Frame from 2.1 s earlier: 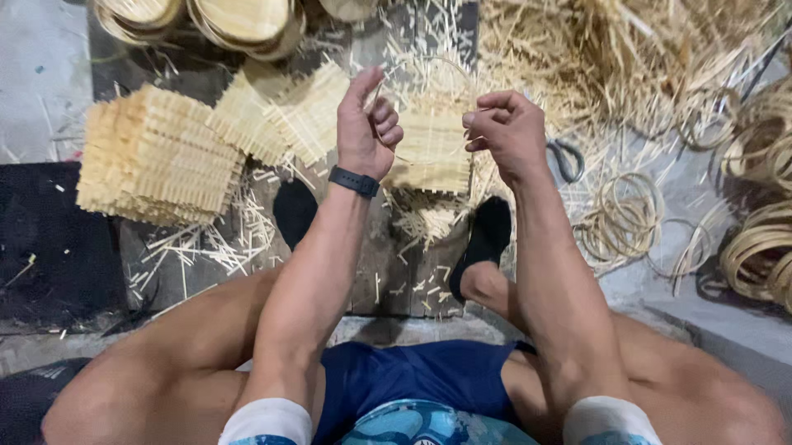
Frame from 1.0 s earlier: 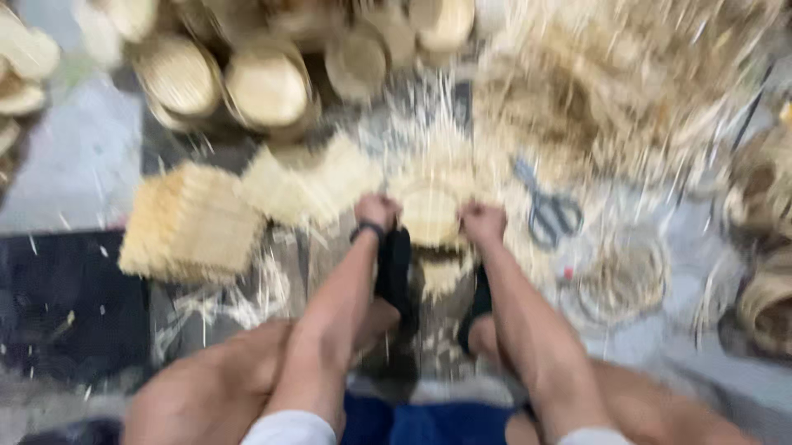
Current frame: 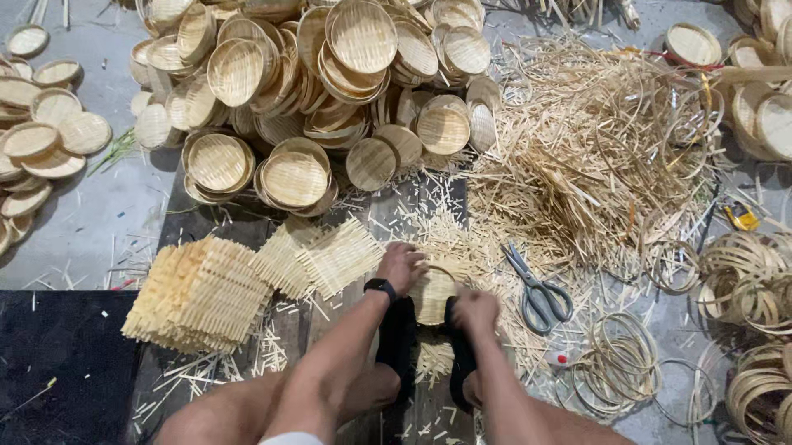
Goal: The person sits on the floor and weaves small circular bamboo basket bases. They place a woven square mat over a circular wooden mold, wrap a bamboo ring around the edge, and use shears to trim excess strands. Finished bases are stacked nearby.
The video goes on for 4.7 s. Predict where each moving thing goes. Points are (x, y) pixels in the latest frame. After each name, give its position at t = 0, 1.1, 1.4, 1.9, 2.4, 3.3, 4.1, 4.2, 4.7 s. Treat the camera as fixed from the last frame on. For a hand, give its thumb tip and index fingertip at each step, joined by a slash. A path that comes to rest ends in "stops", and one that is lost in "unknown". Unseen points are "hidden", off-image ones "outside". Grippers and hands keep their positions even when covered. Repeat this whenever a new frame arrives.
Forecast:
woven bamboo mat base: (436, 293) (433, 287) (427, 290) (429, 295) (444, 279) (430, 279) (420, 282) (426, 287) (435, 293)
thin bamboo ring: (433, 294) (433, 281) (427, 284) (429, 291) (431, 286) (434, 276) (424, 276) (429, 279) (438, 284)
grey-handled shears: (535, 288) (535, 288) (535, 288) (535, 288) (535, 288) (521, 299) (485, 310) (478, 306) (480, 305)
round press with grey block handle: hidden hidden hidden hidden (438, 267) (438, 275) (428, 275) (435, 280) (443, 287)
left hand: (418, 271)/(417, 266) (428, 252)/(424, 261) (419, 251)/(417, 255) (413, 269)/(407, 273) (437, 284)/(442, 274) (432, 293)/(430, 260) (442, 286)/(421, 263) (444, 290)/(425, 264) (444, 304)/(435, 267)
right hand: (458, 297)/(457, 303) (449, 264)/(455, 277) (436, 254)/(445, 257) (420, 258)/(429, 263) (596, 250)/(614, 254) (528, 323)/(541, 305) (486, 320)/(501, 306) (482, 318)/(496, 305) (486, 318)/(503, 304)

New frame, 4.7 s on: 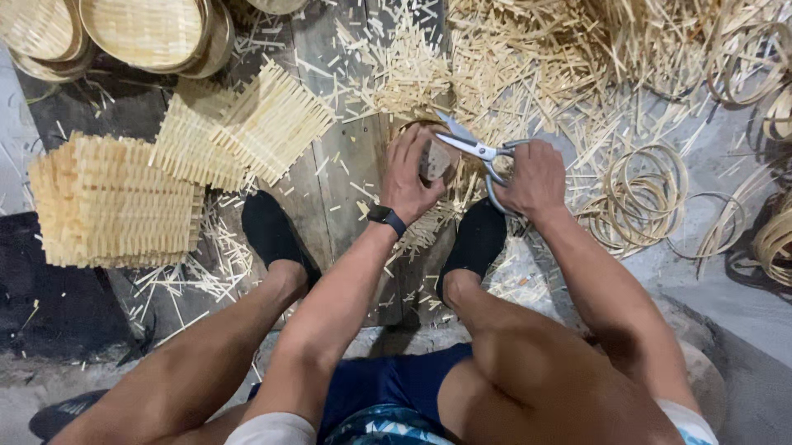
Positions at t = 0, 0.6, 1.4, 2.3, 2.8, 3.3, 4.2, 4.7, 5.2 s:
woven bamboo mat base: (427, 152) (419, 154) (415, 159) (407, 162) (405, 159) (410, 159) (436, 184) (445, 209) (455, 224)
thin bamboo ring: (427, 152) (417, 155) (414, 165) (407, 168) (404, 163) (408, 165) (431, 177) (432, 168) (437, 161)
grey-handled shears: (489, 155) (492, 152) (484, 157) (478, 157) (482, 156) (482, 155) (575, 133) stops
round press with grey block handle: (434, 156) (424, 159) (422, 170) (409, 169) (406, 165) (416, 167) (432, 179) (432, 179) (440, 155)
left hand: (436, 177)/(421, 130) (441, 182)/(416, 135) (421, 192)/(421, 155) (424, 197)/(426, 168) (417, 191)/(392, 148) (408, 192)/(404, 148) (419, 142)/(411, 134) (423, 128)/(422, 127) (407, 137)/(418, 138)
right hand: (495, 179)/(521, 158) (500, 168)/(522, 160) (499, 171)/(516, 162) (491, 172)/(510, 158) (496, 171)/(512, 159) (489, 180)/(514, 163) (468, 167)/(470, 159) (461, 150)/(465, 156) (471, 162)/(467, 169)

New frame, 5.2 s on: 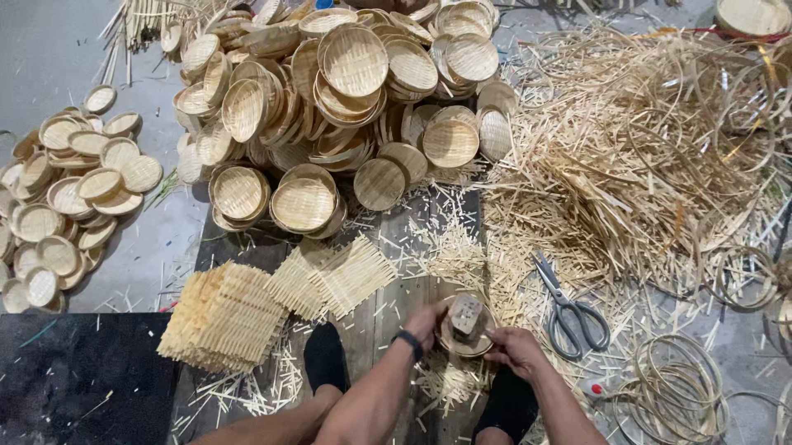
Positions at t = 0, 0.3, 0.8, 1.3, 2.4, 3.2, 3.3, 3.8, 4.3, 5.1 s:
woven bamboo mat base: (465, 328) (459, 331) (455, 323) (451, 318) (420, 332) (302, 173) stops
thin bamboo ring: (465, 328) (460, 331) (457, 321) (455, 316) (431, 334) hidden hidden hidden hidden hidden
round press with grey block handle: (465, 315) (459, 322) (456, 314) (466, 325) (471, 340) (467, 340) (469, 331) hidden hidden hidden
circular wooden mold: hidden hidden hidden hidden hidden (446, 324) (447, 320) (363, 285) stops
left hand: (443, 307)/(451, 310) (440, 325)/(444, 334) (439, 330)/(450, 328) (440, 319)/(440, 315) (415, 290)/(422, 301) (447, 322)/(458, 323) (453, 322)/(460, 330) (326, 263)/(300, 230) (363, 297)/(356, 281) (304, 248)/(284, 205)
right hand: (493, 330)/(490, 336) (484, 335)/(487, 342) (479, 337)/(483, 343) (467, 325)/(479, 314) (467, 334)/(472, 331) (482, 329)/(475, 322) (488, 317)/(476, 315) (526, 292)/(531, 264) (473, 226)/(486, 165) (514, 297)/(529, 266)

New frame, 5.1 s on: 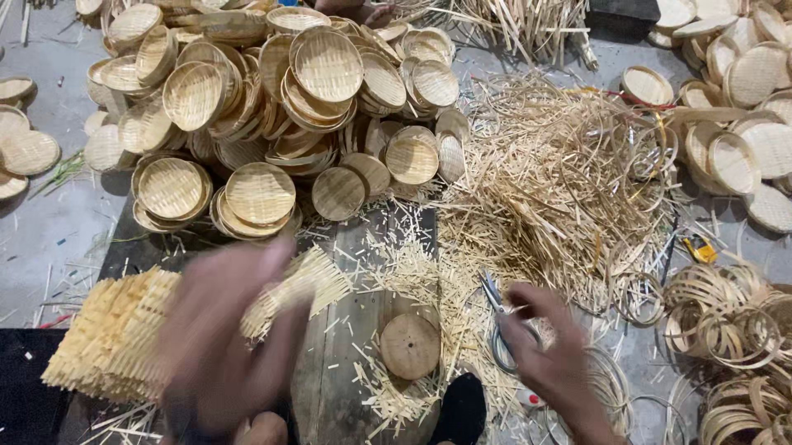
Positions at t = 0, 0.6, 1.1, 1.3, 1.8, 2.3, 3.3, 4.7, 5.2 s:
woven bamboo mat base: (316, 282) (312, 273) (348, 276) (396, 322) (404, 321) stops
thin bamboo ring: hidden hidden hidden hidden hidden hidden (604, 397) (484, 329) (423, 299)
circular wooden mold: (410, 345) (404, 319) (404, 332) hidden hidden hidden hidden hidden hidden
left hand: (317, 293)/(296, 244) (293, 302)/(275, 309) (311, 303)/(306, 302) (354, 329)/(349, 326) (375, 334)/(362, 321) (398, 352)/(399, 352) (425, 374)/(420, 369) (421, 275)/(445, 275) (370, 272)/(383, 277)
right hand: (499, 335)/(510, 305) (420, 331)/(425, 325) (455, 322)/(451, 320) (441, 331)/(440, 325) (430, 333)/(441, 326) (432, 327)/(445, 320) (591, 400)/(604, 391) (543, 304)/(524, 308) (474, 267)/(457, 272)

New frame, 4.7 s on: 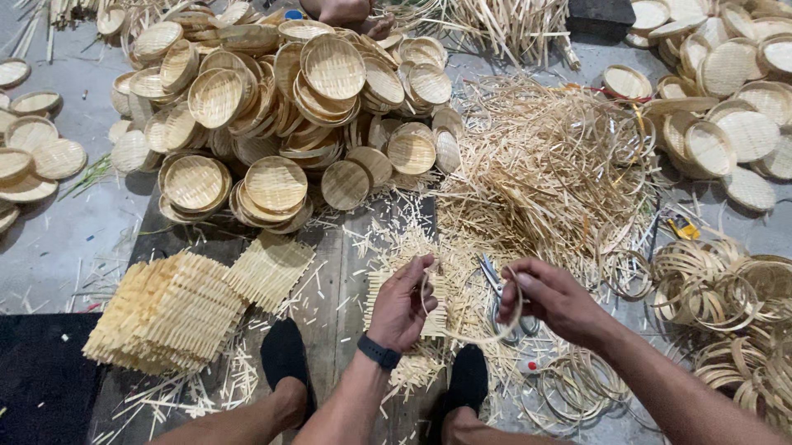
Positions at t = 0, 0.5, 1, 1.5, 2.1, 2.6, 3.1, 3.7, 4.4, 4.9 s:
thin bamboo ring: (471, 303) (416, 278) (413, 266) (394, 266) (393, 335) (399, 342) (398, 284) (398, 282) (396, 313) (397, 310)
left hand: (413, 256)/(435, 258) (368, 256)/(380, 259) (374, 262)/(386, 261) (387, 261)/(381, 265) (380, 250)/(387, 292) (377, 266)/(382, 291) (363, 242)/(361, 256) (373, 244)/(361, 261) (367, 309)/(363, 307) (370, 312)/(363, 307)
right hand: (522, 277)/(506, 282) (460, 247)/(446, 253) (454, 205)/(452, 231) (393, 268)/(395, 256) (378, 292)/(386, 291) (377, 294)/(381, 288) (432, 245)/(414, 258) (421, 247)/(431, 268) (423, 310)/(429, 305) (425, 309)/(429, 306)

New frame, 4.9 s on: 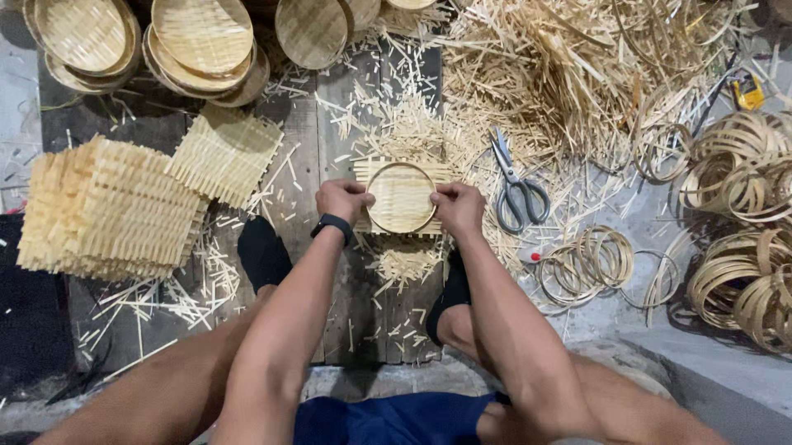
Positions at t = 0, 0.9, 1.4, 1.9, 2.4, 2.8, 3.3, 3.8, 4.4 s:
woven bamboo mat base: (402, 197) (402, 197) (402, 197) (402, 197) (402, 197) (425, 210) (427, 209) (449, 232) (435, 196)
thin bamboo ring: (401, 198) (405, 207) (416, 208) (412, 203) (410, 203) (413, 201) (411, 203) (418, 207) (396, 198)
grey-handled shears: (515, 183) (515, 183) (515, 183) (515, 183) (515, 183) (515, 183) (515, 183) (515, 183) (491, 201)
round press with grey block handle: hidden hidden hidden hidden hidden hidden hidden (416, 191) (396, 194)
left hand: (369, 200)/(360, 193) (372, 204)/(363, 197) (409, 174)/(408, 168) (408, 170)/(407, 160) (407, 168)/(404, 169) (405, 171)/(402, 171) (397, 168)/(398, 168) (410, 231)/(413, 224) (412, 221)/(407, 177)
right hand: (434, 198)/(439, 193) (437, 207)/(441, 202) (423, 218)/(425, 229) (403, 234)/(400, 247) (404, 232)/(401, 248) (433, 179)/(439, 185) (435, 179)/(439, 185) (550, 220)/(557, 219) (488, 227)/(500, 212)

